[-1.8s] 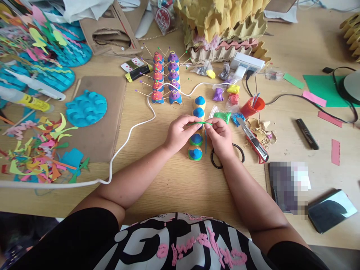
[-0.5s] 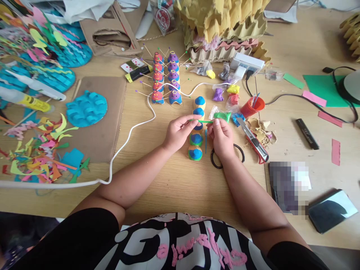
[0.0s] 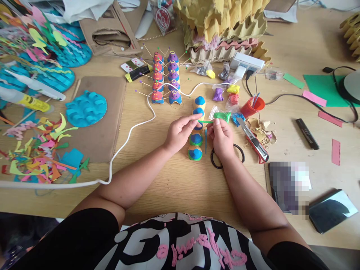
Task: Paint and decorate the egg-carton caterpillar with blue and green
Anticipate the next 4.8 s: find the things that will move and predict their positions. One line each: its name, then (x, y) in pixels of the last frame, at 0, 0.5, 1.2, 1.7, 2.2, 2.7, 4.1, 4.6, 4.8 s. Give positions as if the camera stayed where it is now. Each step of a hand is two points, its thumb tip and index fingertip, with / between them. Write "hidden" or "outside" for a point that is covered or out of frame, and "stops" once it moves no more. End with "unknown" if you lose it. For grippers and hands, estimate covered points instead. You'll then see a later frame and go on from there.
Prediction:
thin green clay strip: (205, 121) (204, 122) (202, 121) (202, 121) (205, 122) (204, 123) (201, 119) (199, 129) (199, 129)
left hand: (198, 120)/(202, 115) (197, 118)/(200, 121) (201, 124)/(199, 116) (200, 122)/(199, 118) (200, 121)/(199, 120) (199, 119)/(198, 122) (190, 113)/(186, 110) (193, 121)/(194, 116) (192, 123)/(194, 117)
right hand: (217, 117)/(209, 131) (217, 118)/(207, 130) (207, 121)/(206, 123) (206, 122)/(206, 123) (211, 120)/(207, 125) (208, 121)/(207, 132) (210, 117)/(209, 123) (203, 126)/(205, 131) (203, 128)/(205, 132)

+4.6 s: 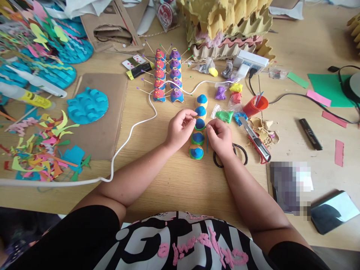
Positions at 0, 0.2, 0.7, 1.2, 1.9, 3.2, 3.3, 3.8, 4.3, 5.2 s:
left hand: (195, 120)/(196, 115) (194, 121)/(196, 116) (192, 122)/(195, 117) (192, 123)/(195, 117) (191, 123)/(195, 117) (187, 114)/(190, 113) stops
right hand: (205, 125)/(207, 130) (206, 126)/(207, 131) (205, 128)/(206, 132) (206, 128)/(206, 132) (206, 128)/(207, 131) (212, 128)/(212, 126) stops

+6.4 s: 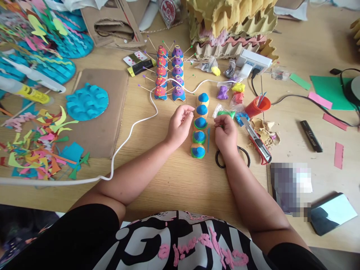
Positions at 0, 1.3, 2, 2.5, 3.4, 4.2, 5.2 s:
blue and green egg-carton caterpillar: (200, 125) (200, 125) (202, 123) (211, 115) (198, 105) (202, 112) (206, 118)
thin green clay strip: (201, 128) (201, 128) (203, 125) (211, 121) (198, 111) (200, 115) (204, 118)
thin blue stick tool: (209, 140) (209, 140) (209, 140) (209, 140) hidden (229, 119) (218, 125)
left hand: (193, 111)/(193, 111) (193, 115)/(191, 120) (192, 113)/(193, 117) (203, 115)/(205, 122) (192, 104)/(193, 108) (196, 111)/(197, 113) (201, 116)/(201, 120)
right hand: (217, 130)/(215, 121) (208, 130)/(205, 127) (205, 124)/(206, 126) (215, 119)/(211, 123) (208, 129)/(210, 132) (230, 115)/(231, 110) (210, 123)/(211, 126)

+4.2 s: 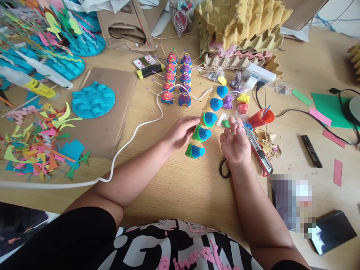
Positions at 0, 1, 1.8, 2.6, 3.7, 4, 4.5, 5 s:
blue and green egg-carton caterpillar: (208, 120) (211, 126) (212, 128) stops
thin green clay strip: (205, 122) (209, 126) (209, 128) (209, 131) stops
thin blue stick tool: (235, 129) (224, 134) (225, 135) stops
left hand: (202, 118)/(203, 121) (207, 124)/(206, 128) (208, 125)/(204, 132) (209, 125)/(202, 132) (209, 128)/(206, 134) (210, 127)/(204, 134) (212, 128)/(204, 136) (212, 129)/(205, 137)
right hand: (236, 125)/(236, 121) (215, 132)/(215, 134) stops

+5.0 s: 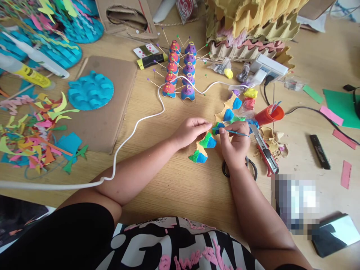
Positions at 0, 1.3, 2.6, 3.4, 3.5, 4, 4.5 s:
thin blue stick tool: (234, 133) (237, 132) (239, 131) stops
right hand: (221, 127)/(223, 131) (225, 127)/(226, 132) (227, 125)/(228, 131) stops

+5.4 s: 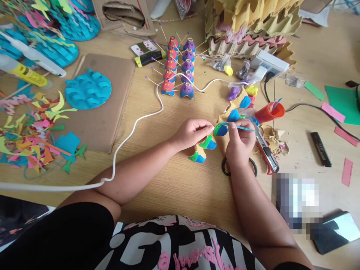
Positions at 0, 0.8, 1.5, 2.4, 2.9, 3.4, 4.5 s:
blue and green egg-carton caterpillar: (220, 128) (221, 128) (219, 125) (221, 124) (220, 124) (221, 123) (219, 121)
thin green clay strip: (217, 129) (217, 129) (216, 125) (218, 124) (218, 124) (217, 122) (216, 121)
left hand: (218, 126)/(209, 137) (217, 126)/(210, 136) (218, 124)/(210, 133) (221, 124)/(211, 134) (221, 125)/(213, 135) (220, 123)/(212, 133) (216, 120)/(213, 128)

